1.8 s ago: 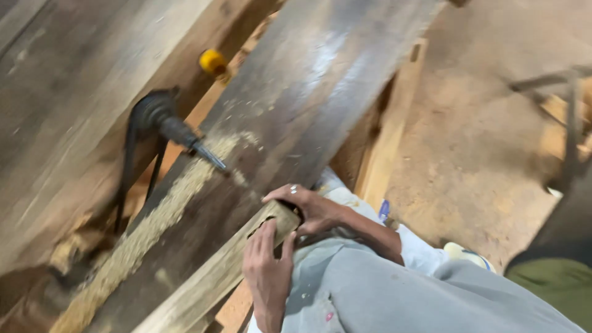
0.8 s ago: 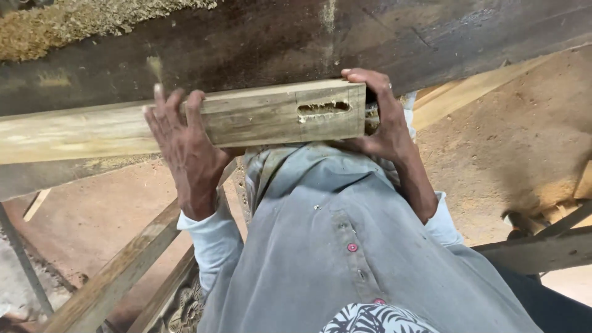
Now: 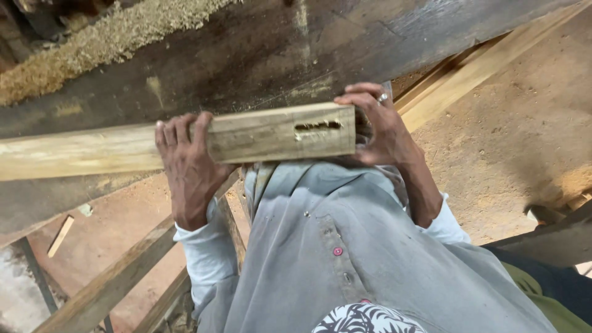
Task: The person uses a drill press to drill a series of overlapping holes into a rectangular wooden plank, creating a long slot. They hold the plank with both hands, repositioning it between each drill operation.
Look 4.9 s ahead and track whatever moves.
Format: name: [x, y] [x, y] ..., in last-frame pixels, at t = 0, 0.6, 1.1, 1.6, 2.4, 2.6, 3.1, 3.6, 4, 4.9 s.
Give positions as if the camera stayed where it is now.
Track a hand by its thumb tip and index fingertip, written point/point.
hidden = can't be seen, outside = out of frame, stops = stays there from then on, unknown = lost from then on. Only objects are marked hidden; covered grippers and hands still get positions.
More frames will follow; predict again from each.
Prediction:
long wooden plank with slot: [143, 148] [147, 101] [148, 43] [149, 3] [130, 17] [128, 13] outside [125, 10] outside [141, 126]
left hand: [222, 158]/[212, 115] [247, 95]/[216, 58] [249, 61]/[217, 50] [231, 15]/[211, 21] [205, 23]/[196, 28] [205, 43]/[188, 34] [229, 23]/[204, 26] [213, 12]/[199, 17] [210, 40]/[181, 32] [261, 150]/[212, 126]
right hand: [339, 144]/[343, 102] [345, 7]/outside outside outside outside outside outside outside outside [291, 161]/[292, 105]

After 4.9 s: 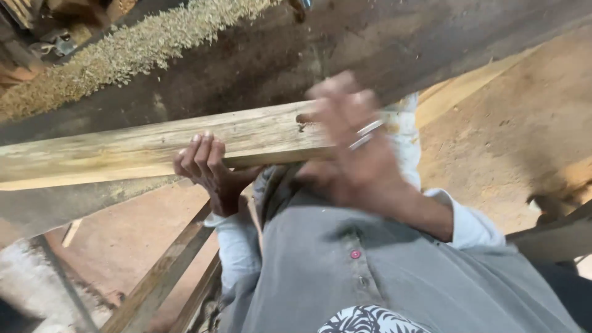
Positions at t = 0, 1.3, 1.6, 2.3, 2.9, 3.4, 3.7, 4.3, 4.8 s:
long wooden plank with slot: [153, 148] [159, 164] [168, 161] [174, 160] [176, 157] [177, 160] [180, 160] [186, 161] [255, 134]
left hand: [268, 164]/[220, 142] [259, 175]/[228, 162] [259, 170]/[233, 150] [243, 173]/[234, 156] [240, 177]/[229, 161] [236, 172]/[234, 161] [241, 164]/[239, 160] [250, 163]/[238, 156] [359, 144]/[336, 91]
right hand: [299, 184]/[299, 131] [304, 143]/[316, 140] [523, 68]/[517, 108] [343, 115]/[289, 94] [359, 125]/[348, 82] [310, 205]/[334, 177] [296, 223]/[320, 179] [440, 131]/[448, 95] [385, 146]/[372, 123]

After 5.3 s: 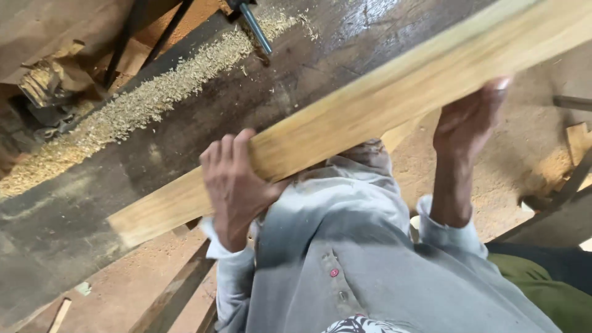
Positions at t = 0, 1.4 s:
long wooden plank with slot: [370, 106] [454, 47]
left hand: [297, 167]/[253, 134] [484, 64]/outside
right hand: [463, 89]/[463, 86] outside

